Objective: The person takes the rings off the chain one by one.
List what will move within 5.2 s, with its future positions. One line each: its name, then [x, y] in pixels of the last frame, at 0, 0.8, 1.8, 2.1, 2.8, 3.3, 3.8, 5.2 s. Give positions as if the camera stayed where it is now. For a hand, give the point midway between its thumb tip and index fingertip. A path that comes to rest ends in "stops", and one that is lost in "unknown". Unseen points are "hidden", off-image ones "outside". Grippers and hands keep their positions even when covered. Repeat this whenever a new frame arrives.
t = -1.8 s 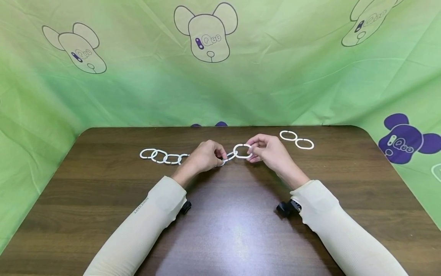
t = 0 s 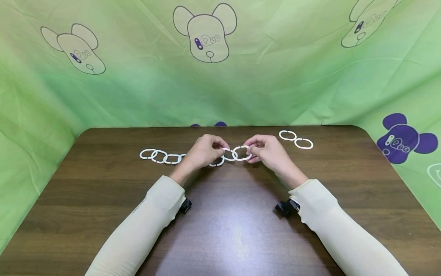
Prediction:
white plastic ring: [242, 153] [239, 154] [238, 156] [238, 157] [238, 158] [244, 158] [261, 148] [285, 146]
right hand: [258, 148] [253, 148] [252, 148] [251, 149] [250, 150] [257, 149] [278, 142] [302, 143]

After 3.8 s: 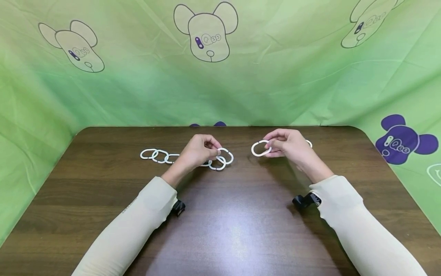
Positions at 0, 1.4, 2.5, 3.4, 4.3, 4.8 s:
white plastic ring: [261, 148] [285, 146] hidden [283, 146] stops
white plastic ring: [225, 156] [226, 157] [227, 155] [226, 152] [231, 151] [233, 151]
right hand: [278, 142] [302, 144] [274, 141] [245, 149] [249, 147] [251, 148]

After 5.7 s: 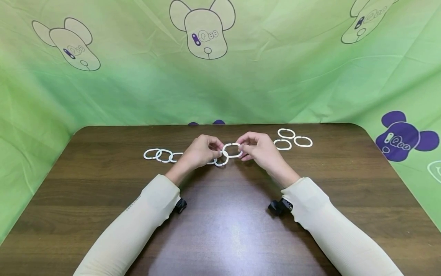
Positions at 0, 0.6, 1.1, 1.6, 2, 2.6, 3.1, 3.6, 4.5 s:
white plastic ring: [232, 150] [233, 150] [233, 151] [234, 153] [233, 156] [232, 158] [233, 158] [235, 158] [267, 149]
right hand: [250, 146] [251, 146] [251, 146] [249, 148] [247, 150] [243, 152] [244, 152] [245, 153] [282, 142]

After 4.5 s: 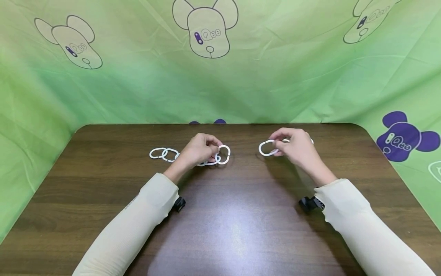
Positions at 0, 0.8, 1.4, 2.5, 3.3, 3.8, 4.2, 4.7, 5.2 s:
white plastic ring: [268, 148] [299, 148] [303, 152] [301, 153] hidden hidden [301, 153] stops
right hand: [283, 142] [316, 142] [320, 147] [318, 145] [298, 144] [281, 143] [267, 145] [252, 148] [245, 148]

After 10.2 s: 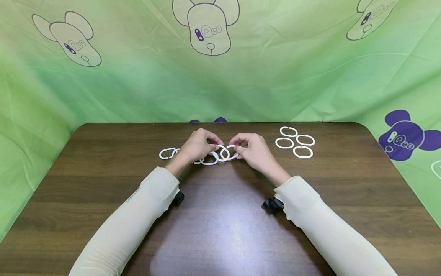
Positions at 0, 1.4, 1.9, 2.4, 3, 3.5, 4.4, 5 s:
white plastic ring: [230, 153] [233, 153] [247, 148] [273, 142] [301, 143] [317, 145] [323, 150] [321, 150]
right hand: [244, 146] [243, 147] [262, 141] [289, 136] [318, 137] [334, 140] [342, 146] [341, 148]

